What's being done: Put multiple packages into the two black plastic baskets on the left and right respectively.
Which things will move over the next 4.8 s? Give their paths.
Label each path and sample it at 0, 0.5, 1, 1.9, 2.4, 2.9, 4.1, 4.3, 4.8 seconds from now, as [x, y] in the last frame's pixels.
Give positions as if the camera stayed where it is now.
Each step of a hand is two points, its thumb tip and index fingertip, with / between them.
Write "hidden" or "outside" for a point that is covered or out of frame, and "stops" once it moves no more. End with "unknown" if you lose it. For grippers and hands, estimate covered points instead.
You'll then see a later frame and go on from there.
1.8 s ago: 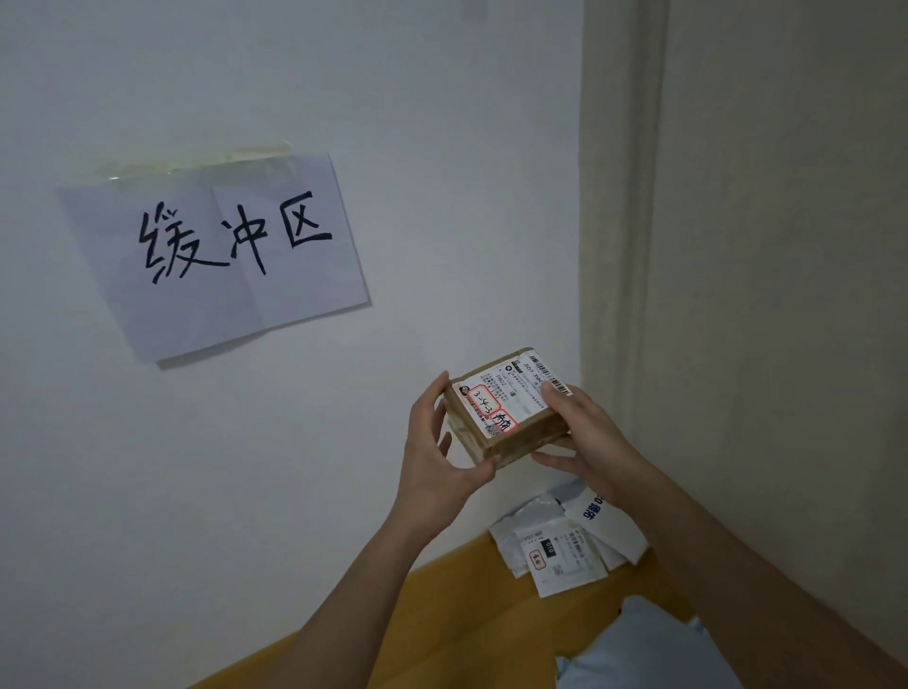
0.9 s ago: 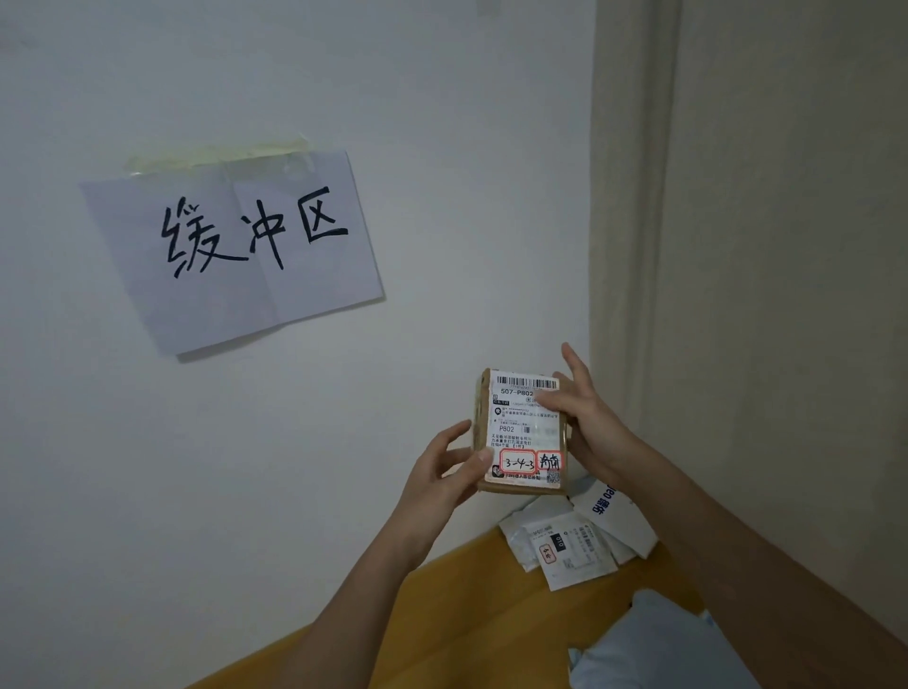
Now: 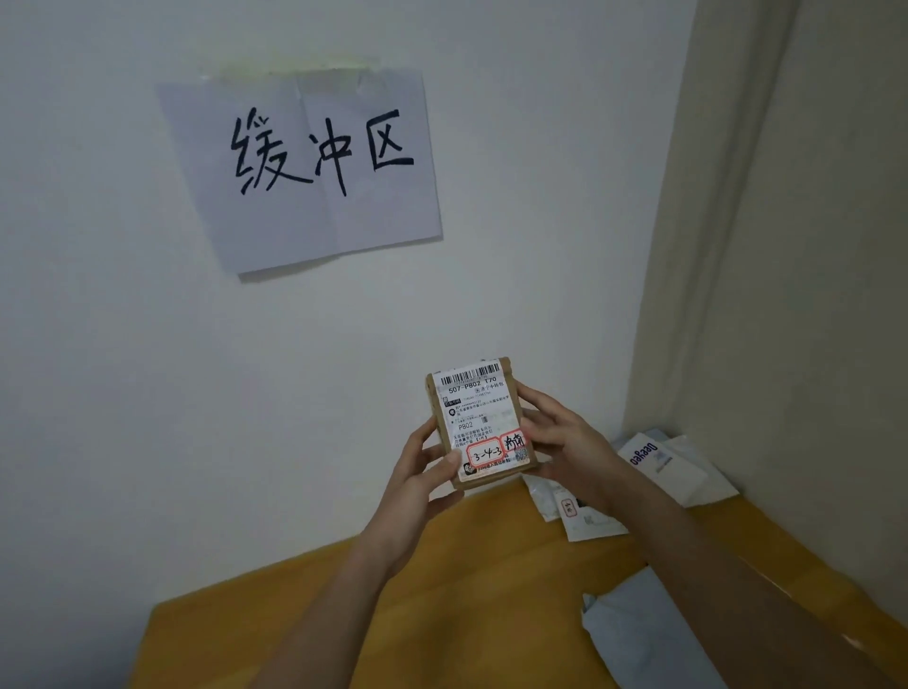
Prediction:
small brown cardboard box with white label: [482, 422] [445, 482] outside hidden hidden outside outside outside outside
left hand: [463, 450]/[448, 417] [446, 505]/[406, 468] outside unknown
right hand: [511, 421]/[505, 379] [463, 469]/[457, 428] [247, 659]/[240, 603] unknown

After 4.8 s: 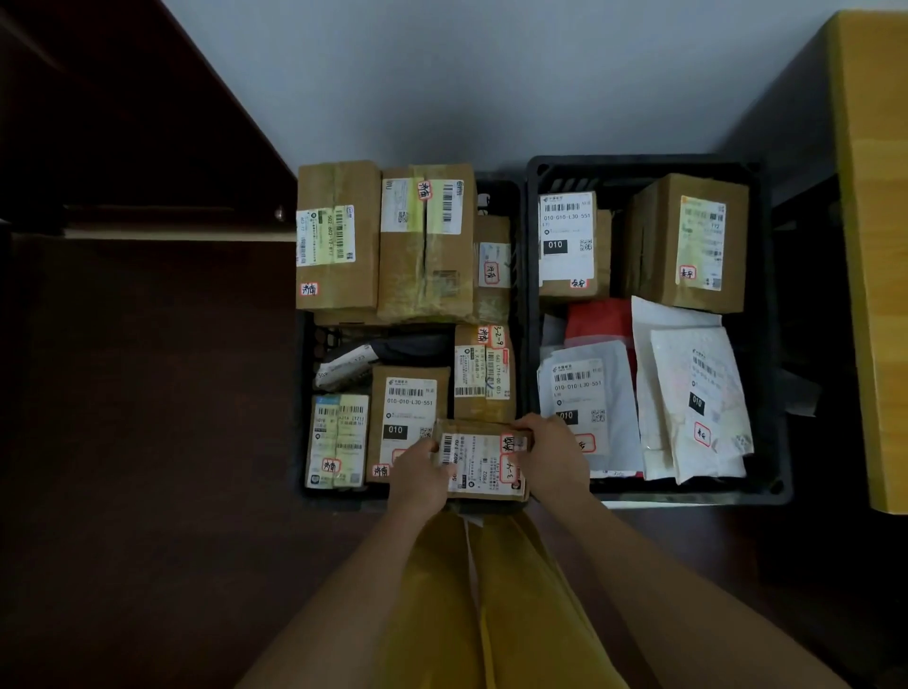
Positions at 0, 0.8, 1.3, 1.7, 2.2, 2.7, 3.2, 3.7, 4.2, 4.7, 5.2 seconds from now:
left hand: [450, 464]/[449, 451] [469, 393]/[439, 346] [843, 464]/[753, 332] outside outside outside outside outside outside outside unknown
right hand: [511, 446]/[514, 419] [576, 424]/[610, 355] [907, 523]/outside outside unknown

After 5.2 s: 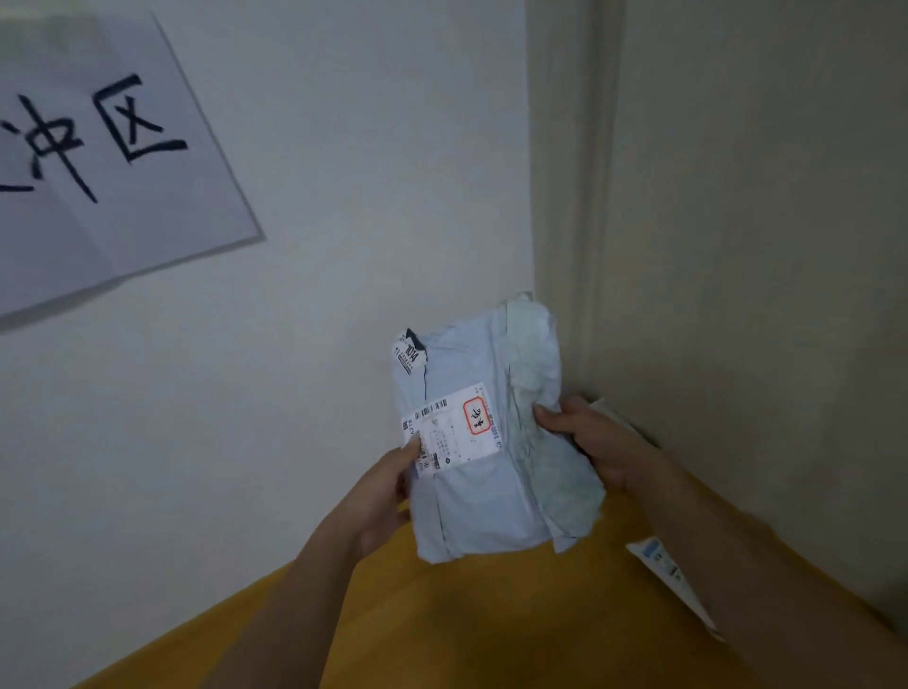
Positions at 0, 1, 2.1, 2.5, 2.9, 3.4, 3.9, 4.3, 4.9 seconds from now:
large light blue plastic mailer: [490, 433] [504, 372] [433, 397] [401, 394] [401, 523] [366, 597] outside outside outside
left hand: [426, 435]/[442, 447] [399, 414]/[351, 408] [363, 464]/[361, 419] [332, 474]/[341, 441] [328, 561]/[330, 529] [262, 604]/[275, 615] outside outside unknown
right hand: [528, 410]/[513, 411] [539, 382]/[538, 368] [542, 401]/[532, 381] [521, 410]/[509, 389] [464, 471]/[506, 414] [435, 540]/[426, 507] outside outside outside

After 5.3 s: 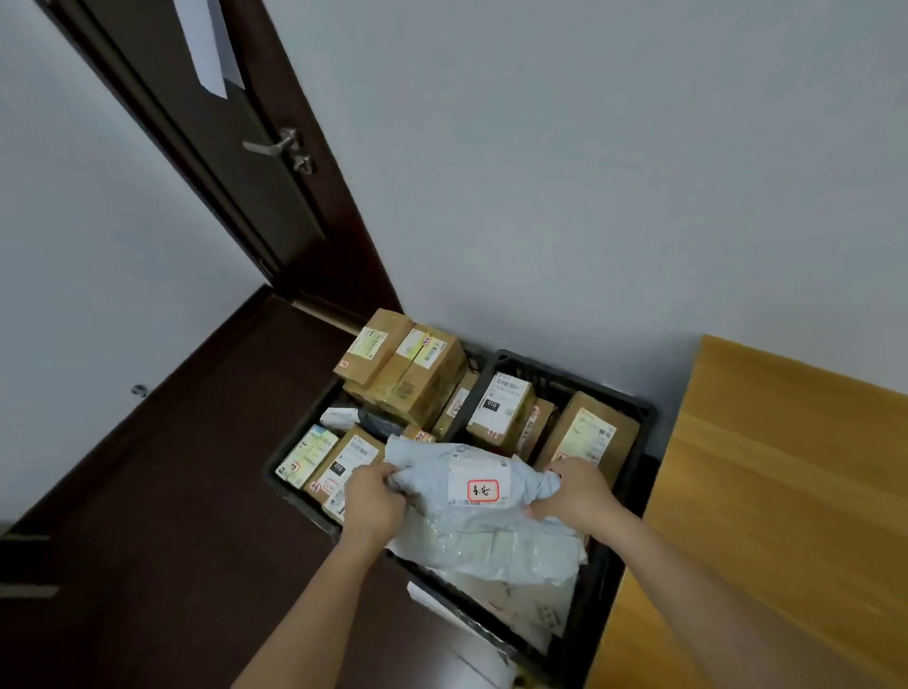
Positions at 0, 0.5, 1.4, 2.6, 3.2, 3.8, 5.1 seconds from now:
large light blue plastic mailer: [480, 511] [504, 429] [537, 419] [535, 417] [532, 409] stops
left hand: [391, 501]/[406, 500] [511, 433]/[481, 422] [539, 408]/[545, 404] [529, 428]/[544, 389] [549, 441]/[562, 390] outside outside
right hand: [526, 515]/[543, 506] [517, 472]/[534, 475] [538, 432]/[558, 423] [516, 472]/[547, 426] [552, 497]/[590, 443] outside unknown

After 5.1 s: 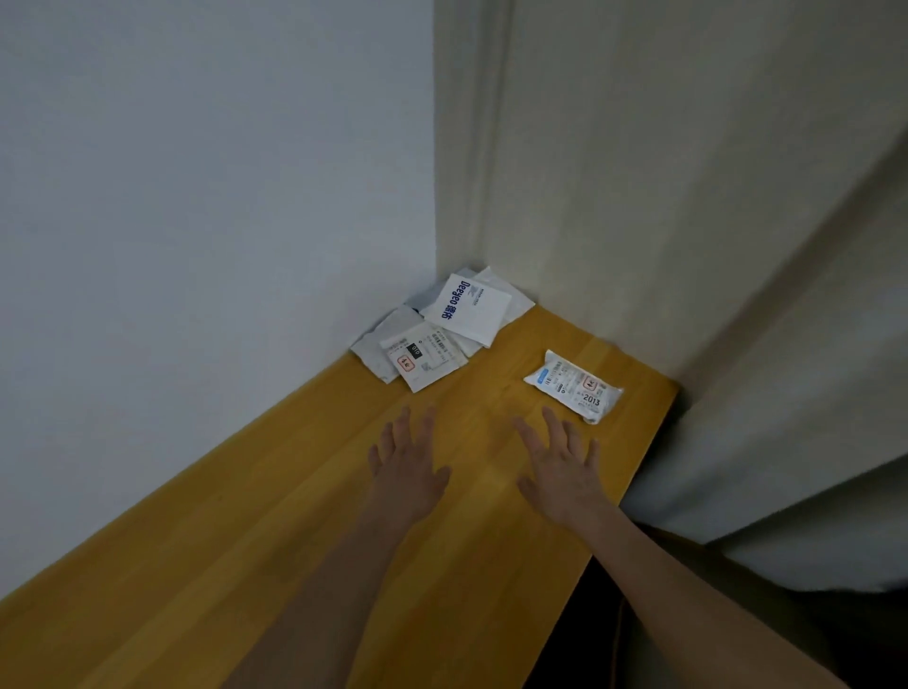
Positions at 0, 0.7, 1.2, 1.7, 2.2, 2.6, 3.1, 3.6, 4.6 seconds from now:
small white plastic pouch marked 2013: [573, 386] [573, 386] [540, 393] [512, 433] [476, 398] [438, 432] [342, 457] [154, 649] outside
left hand: [448, 461]/[428, 402] [490, 405]/[466, 365] [491, 417]/[465, 381] [500, 441]/[464, 434] [478, 401]/[466, 392] [414, 435]/[428, 406] [335, 481]/[267, 482] outside outside
right hand: [517, 472]/[517, 410] [559, 401]/[560, 357] [544, 416]/[521, 387] [532, 413]/[531, 389] [496, 390]/[492, 350] [453, 408]/[428, 359] [393, 441]/[376, 446] [250, 668]/[225, 675] outside

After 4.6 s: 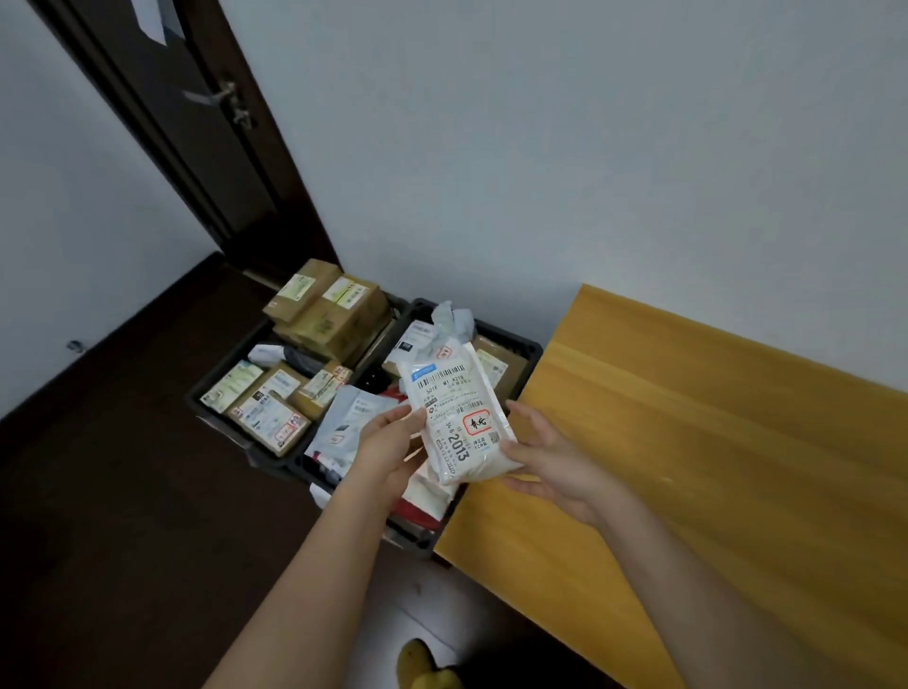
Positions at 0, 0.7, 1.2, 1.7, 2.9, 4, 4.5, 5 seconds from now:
small white plastic pouch marked 2013: [458, 413] [355, 383] [364, 395] [376, 380] [393, 384] [401, 394] [388, 383] [388, 383]
left hand: [427, 417]/[422, 412] [344, 395]/[338, 376] [359, 390]/[350, 372] [360, 411]/[375, 368] [392, 405]/[423, 397] [395, 408]/[419, 392] [370, 413]/[401, 390] [432, 396]/[474, 365]
right hand: [495, 443]/[500, 406] [383, 423]/[383, 404] [401, 425]/[433, 402] [389, 457]/[426, 420] [397, 436]/[425, 398] [386, 477]/[421, 439] [386, 457]/[426, 434] [469, 445]/[511, 414]

